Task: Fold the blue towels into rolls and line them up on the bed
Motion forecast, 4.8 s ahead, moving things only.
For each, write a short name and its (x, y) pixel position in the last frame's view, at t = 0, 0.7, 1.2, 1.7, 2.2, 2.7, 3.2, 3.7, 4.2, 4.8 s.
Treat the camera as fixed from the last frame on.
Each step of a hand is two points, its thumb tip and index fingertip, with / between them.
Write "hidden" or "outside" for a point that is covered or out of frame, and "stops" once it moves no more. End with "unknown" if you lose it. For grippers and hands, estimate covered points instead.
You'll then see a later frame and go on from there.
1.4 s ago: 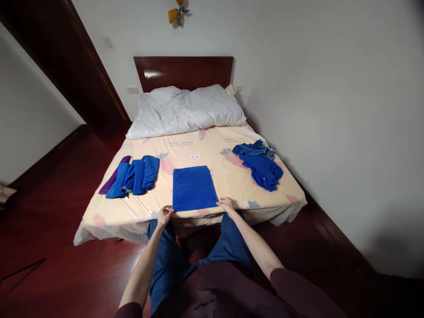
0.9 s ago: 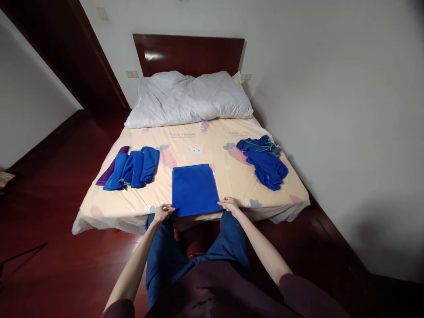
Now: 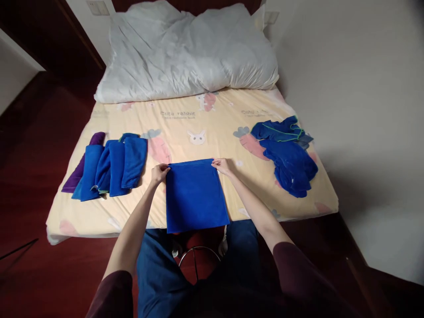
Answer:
blue towel: (195, 195) (195, 194) (195, 193) (194, 186) stops
left hand: (170, 169)/(169, 168) (168, 166)/(168, 164) (172, 163)/(169, 163) (180, 158)/(179, 150) (184, 174)/(180, 163) (173, 217)/(169, 203) (150, 249)/(142, 234) unknown
right hand: (211, 165)/(213, 164) (211, 160)/(209, 158) (208, 161)/(209, 160) (200, 157)/(199, 149) (199, 171)/(200, 160) (219, 201)/(221, 187) (230, 227)/(225, 206) (230, 219)/(228, 205) (237, 222)/(235, 214) (222, 215)/(214, 205)

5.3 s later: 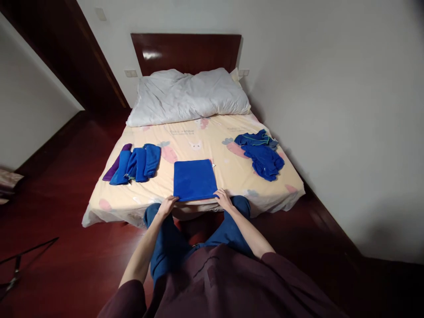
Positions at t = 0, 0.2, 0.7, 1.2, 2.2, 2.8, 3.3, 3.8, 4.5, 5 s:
right hand: (217, 197)/(212, 195) (220, 198)/(213, 193) (221, 198)/(213, 193) (219, 196)/(215, 193) (217, 191)/(218, 192) (215, 189)/(217, 194) (216, 188)/(216, 186) (210, 199)/(206, 192) (221, 195)/(212, 187) (222, 194)/(216, 191)

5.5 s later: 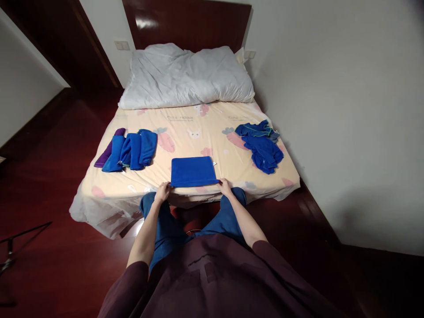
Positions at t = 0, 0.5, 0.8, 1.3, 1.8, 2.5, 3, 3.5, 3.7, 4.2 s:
left hand: (170, 186)/(172, 185) (171, 185)/(171, 185) (172, 185)/(171, 186) (171, 186)/(170, 184) (169, 184)/(168, 184) (174, 187)/(180, 177) (169, 194)/(177, 185) (167, 189)/(173, 184) (169, 186)/(171, 185) (171, 186)/(171, 187)
right hand: (217, 183)/(216, 184) (215, 180)/(218, 185) (215, 180)/(217, 185) (214, 180)/(217, 185) (220, 178)/(221, 178) (212, 182)/(205, 174) (218, 190)/(209, 182) (217, 187)/(212, 182) (214, 182)/(216, 186) (214, 181)/(217, 186)

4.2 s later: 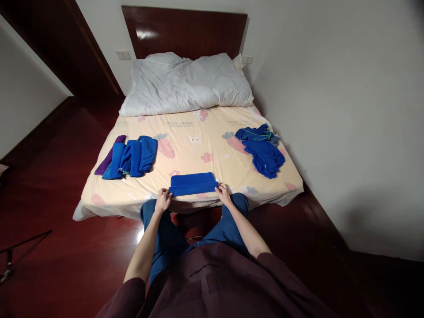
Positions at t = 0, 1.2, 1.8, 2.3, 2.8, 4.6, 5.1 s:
blue towel: (193, 184) (193, 185) (194, 190) (194, 190) (193, 190) (193, 188) (185, 178)
left hand: (171, 193)/(171, 194) (174, 199)/(180, 187) (169, 203)/(176, 192) (171, 194)/(171, 192) (171, 193)/(169, 191) (182, 186)/(180, 192) (177, 175)/(174, 175)
right hand: (215, 187)/(218, 192) (210, 194)/(204, 186) (218, 195)/(211, 188) (215, 188)/(217, 190) (214, 186)/(219, 187) (212, 195)/(207, 184) (199, 194)/(198, 190)

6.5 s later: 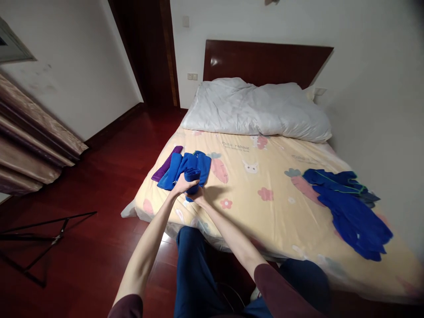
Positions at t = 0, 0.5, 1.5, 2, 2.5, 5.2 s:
blue towel: (357, 224) (357, 224) (357, 224) (360, 218) outside (347, 313)
left hand: (200, 181)/(197, 177) (190, 178)/(180, 167) unknown

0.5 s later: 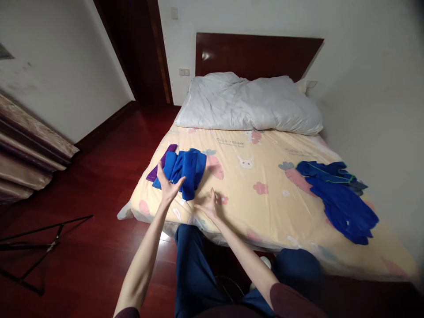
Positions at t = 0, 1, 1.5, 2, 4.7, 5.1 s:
blue towel: (348, 212) (348, 212) (353, 207) outside (341, 300) (271, 275)
right hand: (197, 206)/(211, 190) (374, 231)/(374, 226) outside unknown

